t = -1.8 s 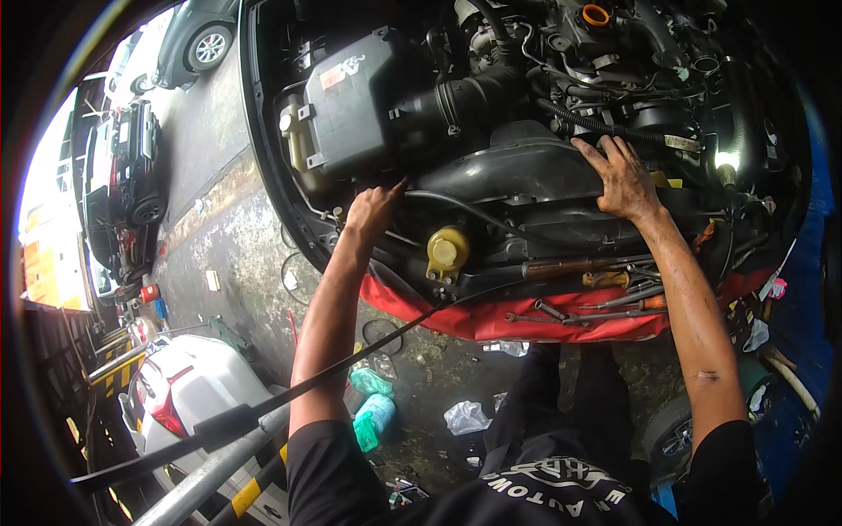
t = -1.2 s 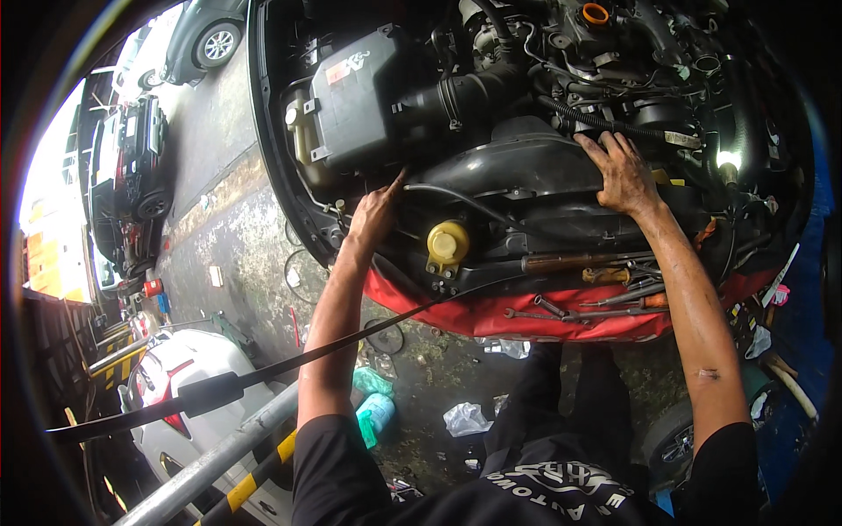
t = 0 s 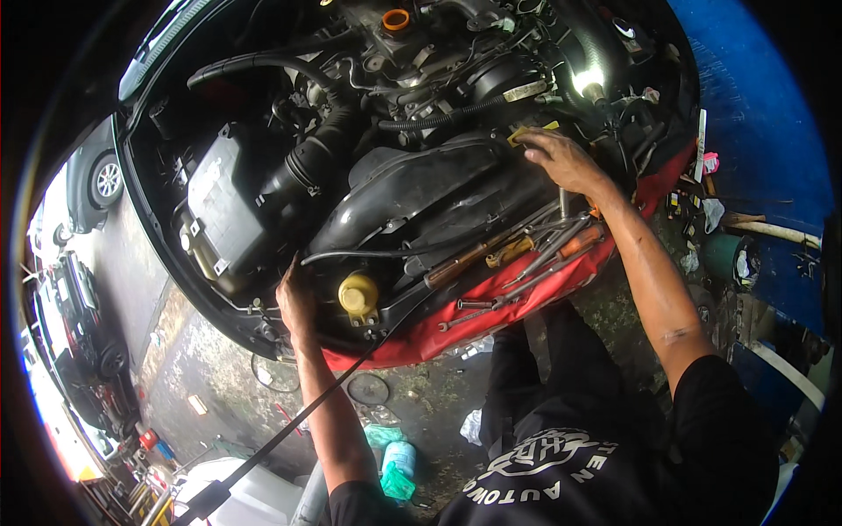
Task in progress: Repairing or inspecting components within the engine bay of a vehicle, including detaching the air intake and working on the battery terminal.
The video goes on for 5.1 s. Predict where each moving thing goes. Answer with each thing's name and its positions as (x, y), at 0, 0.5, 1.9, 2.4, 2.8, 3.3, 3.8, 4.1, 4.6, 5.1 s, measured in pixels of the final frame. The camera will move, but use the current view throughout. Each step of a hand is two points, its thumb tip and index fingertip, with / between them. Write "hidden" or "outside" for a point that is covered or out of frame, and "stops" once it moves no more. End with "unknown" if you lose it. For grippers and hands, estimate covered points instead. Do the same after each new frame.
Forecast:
left hand: (307, 270)/(300, 252) (306, 268)/(299, 252) (451, 462)/(451, 462) (441, 465)/(443, 467) (339, 431)/(341, 432) (152, 321)/(153, 306) (162, 69)/(163, 59) (164, 59)/(168, 52) (225, 118)/(236, 109) (320, 125)/(328, 121)
right hand: (525, 151)/(523, 133) (519, 135)/(529, 129) (470, 389)/(472, 372) (377, 456)/(376, 445) (271, 394)/(272, 383) (233, 322)/(235, 315) (255, 331)/(262, 326) (258, 331)/(267, 327) (326, 266)/(354, 271) (356, 232)/(403, 246)

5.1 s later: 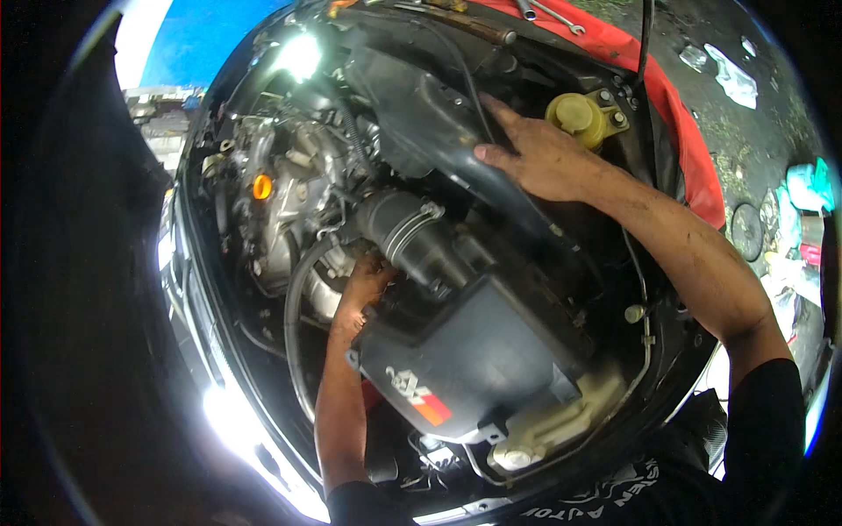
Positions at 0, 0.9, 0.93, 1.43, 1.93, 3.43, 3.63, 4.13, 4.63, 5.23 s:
left hand: (395, 265)/(397, 261) (476, 230)/(473, 224) (476, 230)/(473, 224) (477, 231)/(474, 225) (472, 235)/(469, 230) (478, 232)/(474, 231) (476, 235)/(472, 233) stops
right hand: (479, 149)/(492, 99) (479, 150)/(487, 94) (478, 149)/(485, 92) (478, 152)/(484, 95) (481, 149)/(492, 98) (474, 161)/(491, 97) (473, 180)/(491, 97) (470, 179)/(490, 96) (472, 181)/(487, 98) (478, 181)/(487, 95)

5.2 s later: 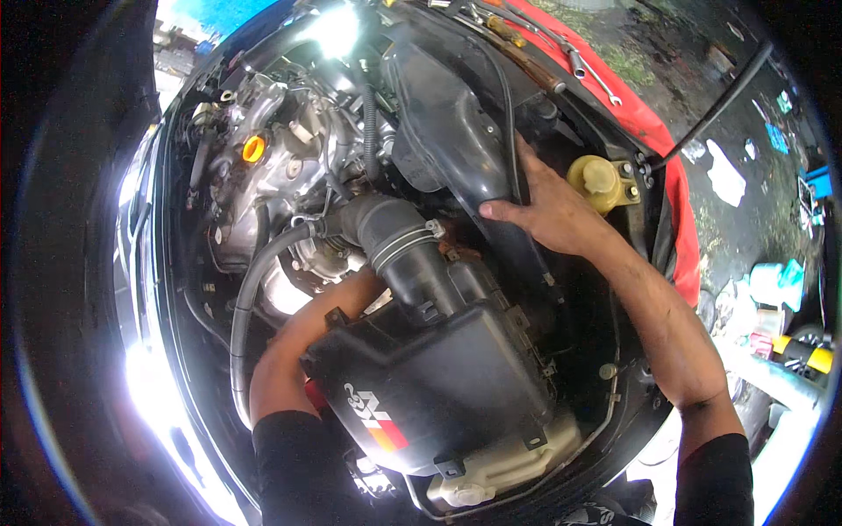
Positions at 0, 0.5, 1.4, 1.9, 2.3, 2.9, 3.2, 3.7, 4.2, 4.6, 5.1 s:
dark rag with yellow-orange trim: hidden hidden outside outside outside outside outside outside (413, 1) outside (486, 4)
left hand: (452, 266)/(446, 267) (448, 263)/(442, 265) (444, 263)/(437, 266) (367, 282)/(361, 278) (331, 407)/(316, 368) (572, 468)/(535, 460) (545, 511)/(503, 518) outside (578, 514)/(547, 524) (787, 381)/(777, 417) (555, 15)/outside

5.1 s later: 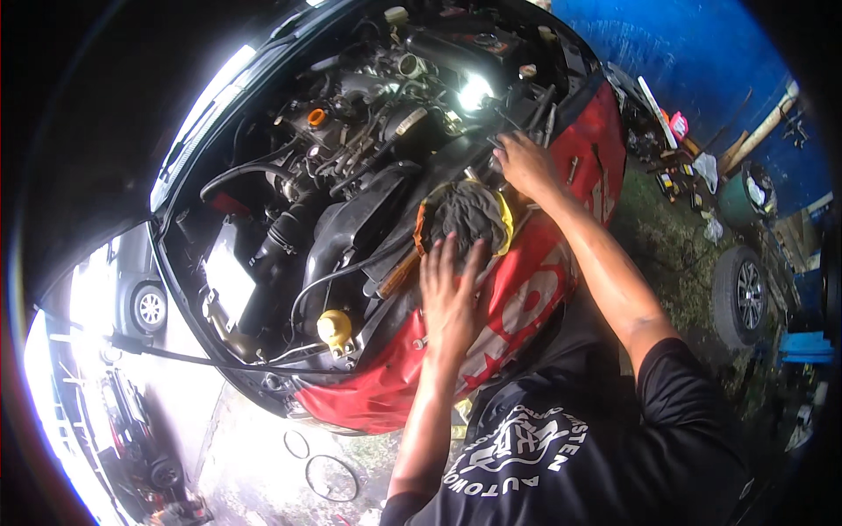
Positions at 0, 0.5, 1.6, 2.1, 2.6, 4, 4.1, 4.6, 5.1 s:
T-handle socket wrench: (492, 153) (470, 145) (303, 227) (300, 222) (298, 226) (323, 214) (323, 214) (318, 219) (319, 222)
left hand: (481, 284)/(474, 247) (498, 270)/(490, 233) (295, 328)/(285, 321) (298, 331)/(296, 330) (302, 334)/(298, 331) (323, 229)/(322, 229) (323, 229)/(322, 230) (325, 231)/(328, 229) (324, 236)/(328, 230)
right hand: (494, 150)/(499, 139) (476, 95)/(475, 80) (300, 179)/(296, 166) (311, 201)/(299, 191) (315, 209)/(303, 205) (330, 204)/(332, 195) (321, 203)/(334, 198) (330, 222)/(331, 205) (320, 215)/(339, 209)

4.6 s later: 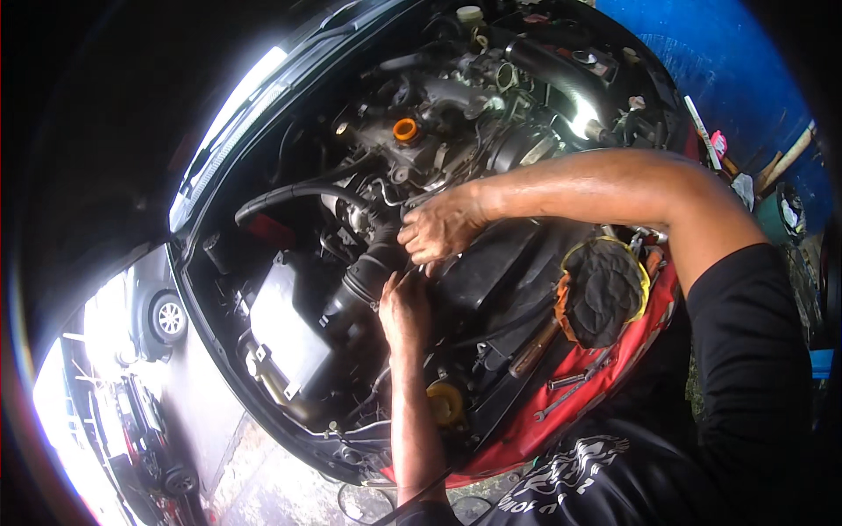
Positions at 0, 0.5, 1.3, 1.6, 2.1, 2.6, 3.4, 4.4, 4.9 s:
orange round cap: (405, 129) (405, 129) (403, 129) (433, 130) (755, 197) hidden hidden hidden hidden
T-handle socket wrench: (413, 267) (413, 271) hidden hidden hidden hidden (762, 375) (565, 302) (608, 268)
left hand: (420, 281)/(421, 278) (418, 287)/(422, 278) (308, 410)/(310, 396) (359, 397)/(355, 383) (458, 388)/(441, 371) (514, 439)/(485, 427) (776, 382)/(776, 374) (584, 295)/(569, 285) (717, 233)/(708, 237)
right hand: (434, 273)/(434, 252) (419, 263)/(443, 256) (394, 141)/(403, 140) (427, 136)/(442, 130) (756, 199)/(753, 208) (676, 484)/(671, 485) (773, 385)/(769, 369) (740, 162)/(732, 156) (611, 44)/(599, 32)

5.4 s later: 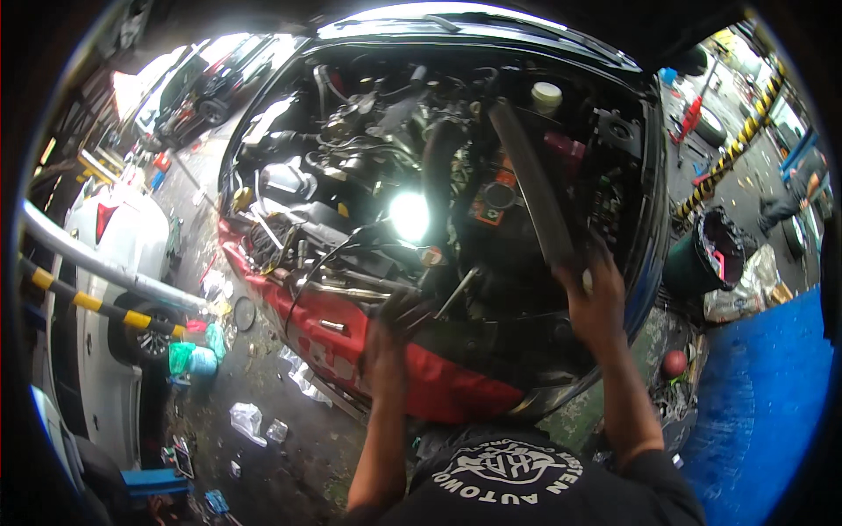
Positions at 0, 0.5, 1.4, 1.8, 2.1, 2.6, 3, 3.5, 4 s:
black fuse box cover: (537, 191) (600, 352) (613, 209) (609, 210) (609, 212) (607, 213) (578, 207) stops
metal hose clamp ring: (499, 196) (499, 196) (499, 196) (499, 196) (499, 196) (499, 196) (499, 197) (371, 211) (275, 229)
left hand: (404, 323)/(407, 299) (577, 401)/(583, 326) (472, 356)/(479, 345) (466, 346)/(475, 338) (466, 345)/(475, 337) (470, 348)/(477, 341) (467, 345)/(475, 340) (390, 328)/(397, 319) (319, 364)/(325, 357)
right hand: (560, 276)/(578, 245) (595, 365)/(627, 344) (594, 189)/(623, 173) (593, 198)/(620, 182) (593, 196)/(618, 174) (587, 193)/(610, 172) (502, 200)/(504, 183) (403, 247)/(405, 234) (285, 252)/(287, 238)

